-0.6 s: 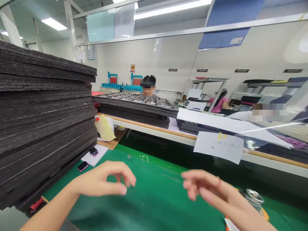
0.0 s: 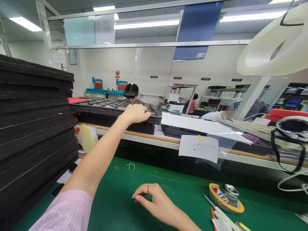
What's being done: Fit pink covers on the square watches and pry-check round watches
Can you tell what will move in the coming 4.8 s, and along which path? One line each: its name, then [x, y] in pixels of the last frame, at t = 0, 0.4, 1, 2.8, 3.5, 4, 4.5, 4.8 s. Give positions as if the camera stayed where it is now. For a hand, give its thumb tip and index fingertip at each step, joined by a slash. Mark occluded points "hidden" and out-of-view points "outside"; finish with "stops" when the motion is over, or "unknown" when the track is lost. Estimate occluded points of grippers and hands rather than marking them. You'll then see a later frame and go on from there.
foam tray of round watches: [116, 107] [116, 107] [121, 109] hidden hidden [139, 194] [135, 182] [135, 180]
round black smartwatch: hidden hidden hidden hidden hidden outside [186, 228] [187, 224]
round black smartwatch: hidden hidden hidden hidden hidden [182, 207] [173, 193] [174, 193]
left hand: [148, 113]/[149, 115] [149, 116]/[151, 113] [151, 110]/[151, 109] unknown
right hand: [134, 195]/[132, 202] [150, 223]/outside [156, 224]/[152, 230] unknown

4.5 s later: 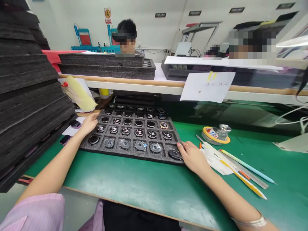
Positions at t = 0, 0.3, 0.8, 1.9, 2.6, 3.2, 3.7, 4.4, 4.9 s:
round black smartwatch: [175, 154] [176, 151] [176, 151] [174, 142] [173, 147] stops
left hand: [102, 115]/[103, 113] [134, 138]/[140, 132] [153, 156]/[154, 143] [155, 153]/[160, 146] [155, 154]/[159, 146] [155, 154]/[158, 146] [154, 154]/[159, 147] [156, 157]/[157, 148] [155, 157]/[157, 148]
right hand: [175, 144]/[178, 151] [175, 137]/[179, 145] [174, 148]/[171, 148] [177, 135]/[169, 141] [172, 148]/[168, 144] [172, 151]/[169, 144] [173, 151]/[170, 145] [165, 134]/[166, 134] [166, 135]/[169, 133]

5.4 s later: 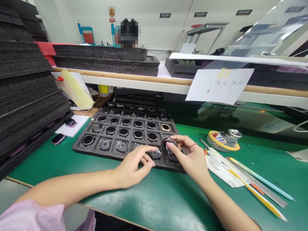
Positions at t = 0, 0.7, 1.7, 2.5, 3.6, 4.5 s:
round black smartwatch: [174, 157] [174, 157] [174, 157] [174, 157] [181, 150] [170, 155]
round black smartwatch: [169, 145] [150, 170] [149, 169] [152, 172] [151, 179] [151, 179]
left hand: [152, 161]/[157, 151] [146, 155]/[156, 172] [145, 154]/[156, 170] [151, 162]/[161, 175] [159, 152]/[164, 143] [168, 145]/[171, 161]
right hand: [168, 143]/[168, 139] [153, 163]/[147, 161] [155, 182]/[148, 172] [203, 144]/[208, 152] [179, 152]/[175, 146] [175, 157]/[174, 157]

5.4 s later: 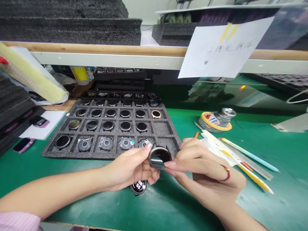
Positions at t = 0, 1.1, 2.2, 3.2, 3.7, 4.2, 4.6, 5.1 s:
round black smartwatch: [160, 158] [168, 144] [166, 147] stops
round black smartwatch: [139, 186] [139, 186] [138, 186] [137, 180] [137, 180] [139, 181] [140, 186] [139, 184]
orange pry tool: [196, 135] [196, 135] [196, 135] [193, 135] [268, 97] [220, 146] [169, 197] [168, 183]
left hand: [157, 144]/[161, 166] [145, 147]/[150, 142] [140, 172]/[145, 169] [138, 193]/[141, 172] [135, 189]/[144, 167] [138, 194]/[147, 171] [140, 196]/[148, 174] [138, 192]/[145, 165]
right hand: [167, 163]/[166, 167] [167, 146]/[165, 141] [164, 134]/[159, 135] [194, 138]/[198, 140] [250, 105]/[250, 103] unknown

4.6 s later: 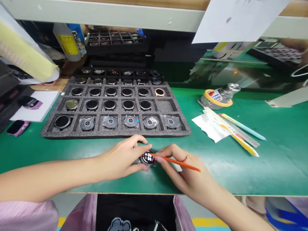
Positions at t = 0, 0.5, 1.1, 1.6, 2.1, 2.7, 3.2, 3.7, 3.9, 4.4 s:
round black smartwatch: [148, 157] [148, 155] [147, 155] [147, 155] [148, 156] [144, 162] [148, 155] [145, 145] stops
orange pry tool: [178, 163] [176, 152] [166, 154] [159, 144] [167, 149] [184, 106] [191, 103] [175, 109] [196, 109] [188, 150]
clear protective film: hidden hidden hidden hidden hidden hidden [155, 112] [159, 112] [166, 102] [150, 134]
left hand: [147, 166]/[153, 148] [144, 164]/[150, 140] [145, 164]/[152, 140] [146, 164]/[151, 142] [146, 166]/[150, 143] [141, 170]/[152, 153] [154, 174]/[155, 153] [143, 127]/[157, 140] [143, 127]/[157, 139] [141, 124]/[147, 146]
right hand: [159, 158]/[157, 163] [159, 150]/[161, 158] [153, 155]/[151, 164] [149, 146]/[152, 153] [155, 149]/[159, 158] [166, 99]/[160, 101] [176, 92]/[167, 94] [159, 109]/[158, 109] [171, 104]/[170, 105] [161, 143]/[154, 142]

